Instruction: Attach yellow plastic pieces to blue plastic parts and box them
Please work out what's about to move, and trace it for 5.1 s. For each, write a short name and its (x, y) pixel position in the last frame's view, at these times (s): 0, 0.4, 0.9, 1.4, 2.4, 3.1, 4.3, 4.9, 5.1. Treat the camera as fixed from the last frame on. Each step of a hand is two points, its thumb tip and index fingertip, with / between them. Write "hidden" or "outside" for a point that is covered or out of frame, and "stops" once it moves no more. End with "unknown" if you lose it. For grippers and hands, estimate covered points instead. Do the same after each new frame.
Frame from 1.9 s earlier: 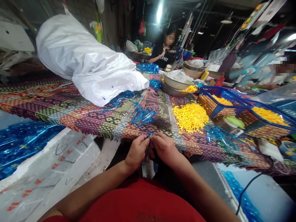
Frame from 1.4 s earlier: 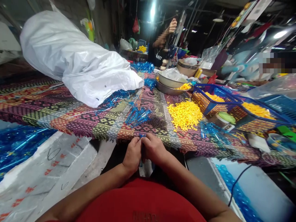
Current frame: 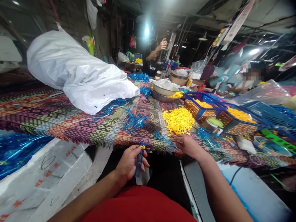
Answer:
translucent blue plastic shell: (139, 160) (140, 155) (142, 155) (144, 156) (144, 154) (144, 153) (147, 153) stops
small yellow plastic piece: (143, 147) (142, 143) (144, 141) (144, 142) (146, 142) (146, 142) (148, 142) stops
translucent blue plastic shell: (164, 139) (159, 133) (149, 150) (149, 152) (147, 152) (146, 151) (149, 152) stops
left hand: (143, 146)/(143, 151) (144, 147)/(143, 145) (146, 146)/(146, 140) (147, 146)/(149, 141) (145, 149)/(149, 147) (145, 148)/(148, 150) (146, 148)/(150, 145) (147, 147)/(150, 150) (148, 148)/(149, 152)
right hand: (173, 142)/(170, 143) (159, 136)/(157, 133) (150, 146)/(147, 142) (148, 147)/(146, 142) (148, 146)/(148, 144) (147, 145)/(148, 144) (150, 146)/(150, 143) (150, 146)/(150, 146) (151, 146)/(151, 145)

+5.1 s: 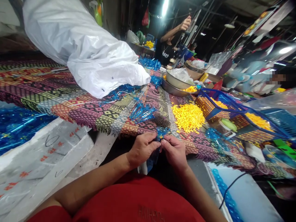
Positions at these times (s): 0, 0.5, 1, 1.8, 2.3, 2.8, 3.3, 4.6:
translucent blue plastic shell: (158, 147) (158, 147) (160, 148) (160, 145) (159, 144) (158, 139) (149, 135) (154, 147)
small yellow plastic piece: (161, 137) (161, 138) (163, 139) (162, 139) (169, 134) (164, 130) (149, 127) hidden
translucent blue plastic shell: (160, 147) (160, 147) (161, 147) (162, 144) (160, 145) (159, 139) (151, 136) (155, 146)
left hand: (160, 143)/(160, 147) (160, 144)/(160, 149) (161, 145)/(163, 148) (160, 143)/(164, 139) (158, 145)/(159, 148) (156, 147)/(155, 152) (155, 133)/(155, 132) (157, 156)/(154, 155)
right hand: (162, 141)/(162, 140) (163, 142)/(164, 141) (164, 143)/(165, 141) (161, 142)/(163, 143) (164, 137)/(164, 135) (158, 138)/(157, 139) (149, 149)/(148, 155) (156, 151)/(154, 131)

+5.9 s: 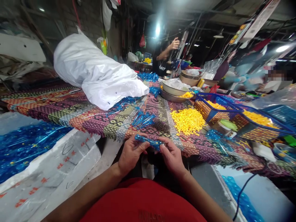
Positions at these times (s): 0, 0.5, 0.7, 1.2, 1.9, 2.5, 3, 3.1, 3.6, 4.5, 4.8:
translucent blue plastic shell: (148, 142) (147, 147) (90, 136) hidden hidden hidden hidden hidden hidden hidden hidden
translucent blue plastic shell: (149, 143) (148, 148) (91, 136) hidden hidden hidden hidden hidden hidden hidden hidden
translucent blue plastic shell: hidden hidden hidden hidden (139, 102) (142, 144) (148, 154) (149, 157) (150, 160) (148, 156) (144, 155)
small yellow plastic piece: hidden hidden hidden hidden hidden hidden (158, 142) (155, 144) (153, 147) (148, 145) (145, 144)
left hand: (148, 143)/(146, 137) (146, 153)/(144, 155) (76, 142)/(75, 143) (122, 114)/(123, 114) (142, 106)/(137, 100) (150, 136)/(148, 134) (154, 148)/(153, 144) (155, 150)/(154, 146) (155, 152)/(155, 149) (150, 146)/(151, 149) (147, 145)/(148, 147)
right hand: (161, 146)/(158, 139) (145, 151)/(143, 145) (151, 144)/(150, 138) (161, 145)/(158, 143) (181, 132)/(179, 134) (175, 134)/(176, 137) (159, 143)/(160, 144) (156, 144)/(157, 147) (157, 148)/(154, 149) (155, 148)/(147, 142) (153, 144)/(148, 139)

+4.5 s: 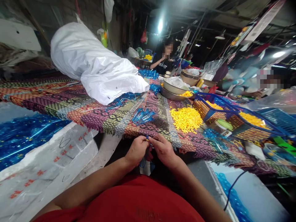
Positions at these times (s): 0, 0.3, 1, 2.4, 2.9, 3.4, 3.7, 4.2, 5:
translucent blue plastic shell: (147, 151) (144, 150) (139, 149) (140, 147) (142, 146) (144, 138) (145, 139) (146, 139) (145, 144)
small yellow plastic piece: (148, 140) (145, 139) (144, 136) (143, 135) (145, 134) (146, 135) (146, 136) (146, 138) (146, 142)
left hand: (150, 142)/(151, 144) (147, 141)/(148, 142) (145, 138)/(145, 139) (144, 137)/(144, 138) (146, 136)/(147, 135) (146, 136)/(147, 136) (145, 138)/(147, 138) (145, 138)/(147, 140) (146, 145)/(148, 145)
right hand: (154, 144)/(148, 137) (153, 140)/(148, 135) (159, 126)/(158, 127) (159, 127)/(157, 128) (156, 129)/(156, 127) (152, 134)/(151, 135) (150, 136)/(148, 137) (150, 137)/(150, 139) (151, 141)/(147, 141)

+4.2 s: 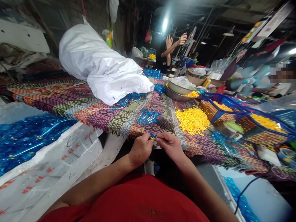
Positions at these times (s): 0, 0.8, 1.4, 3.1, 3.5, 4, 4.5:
translucent blue plastic shell: (152, 141) (151, 146) (151, 144) (145, 146) (140, 145) (135, 141) (138, 142)
small yellow plastic piece: (152, 139) (152, 144) (152, 142) hidden (143, 134) (138, 130) (139, 130)
left hand: (151, 140)/(153, 141) (152, 147)/(154, 147) (152, 144)/(153, 144) unknown
right hand: (156, 139)/(156, 141) (157, 143)/(153, 143) (157, 139)/(152, 140) (150, 136)/(147, 136) (151, 125)/(148, 124) (155, 131)/(148, 129) (154, 128)/(154, 121)

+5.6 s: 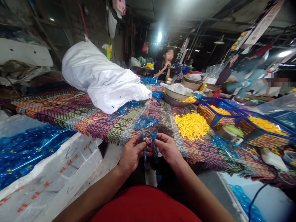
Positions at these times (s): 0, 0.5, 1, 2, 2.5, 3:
translucent blue plastic shell: (145, 151) (145, 149) (144, 152) (151, 156) (151, 157) (149, 158)
small yellow plastic piece: (146, 139) (148, 140) (146, 140) (153, 143) (153, 145) (150, 145)
translucent blue plastic shell: (154, 147) (154, 146) (148, 130) (155, 138) stops
left hand: (148, 144)/(147, 137) (149, 145)/(148, 138) (147, 145)/(146, 140) (154, 147)/(152, 143) (153, 148)/(153, 147) (151, 148)/(151, 149)
right hand: (155, 141)/(153, 136) (154, 144)/(153, 138) (149, 133)/(151, 132) (186, 137)/(184, 138) (175, 140)/(173, 140) (176, 137)/(175, 139)

